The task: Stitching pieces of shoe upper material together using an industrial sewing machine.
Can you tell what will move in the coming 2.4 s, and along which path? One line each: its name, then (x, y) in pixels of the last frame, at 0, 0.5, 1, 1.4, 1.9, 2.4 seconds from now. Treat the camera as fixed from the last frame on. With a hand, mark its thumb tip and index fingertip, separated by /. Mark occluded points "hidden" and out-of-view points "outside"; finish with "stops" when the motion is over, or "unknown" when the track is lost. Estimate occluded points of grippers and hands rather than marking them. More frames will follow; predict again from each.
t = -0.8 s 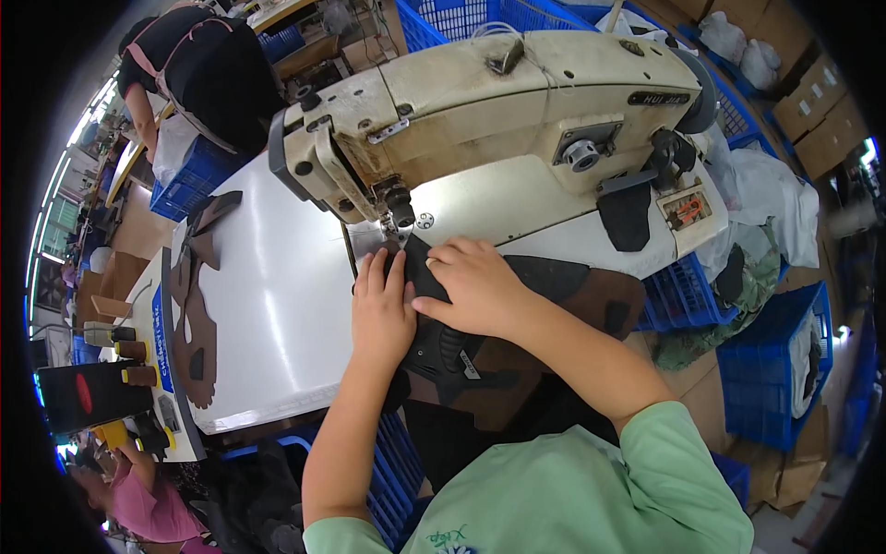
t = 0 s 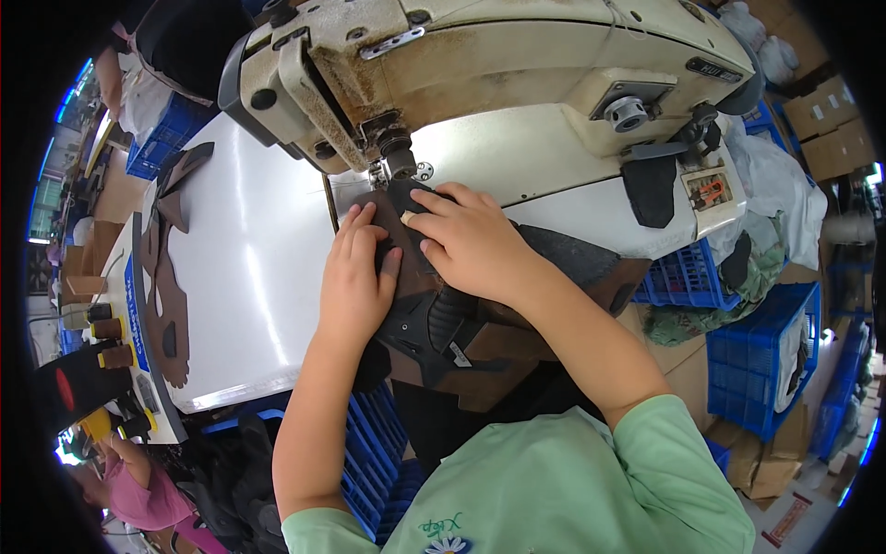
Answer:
brown and black shoe upper: (450, 302) (442, 298) (435, 293) stops
right hand: (429, 242)/(413, 219) (424, 238)/(409, 210) (417, 233)/(404, 204) stops

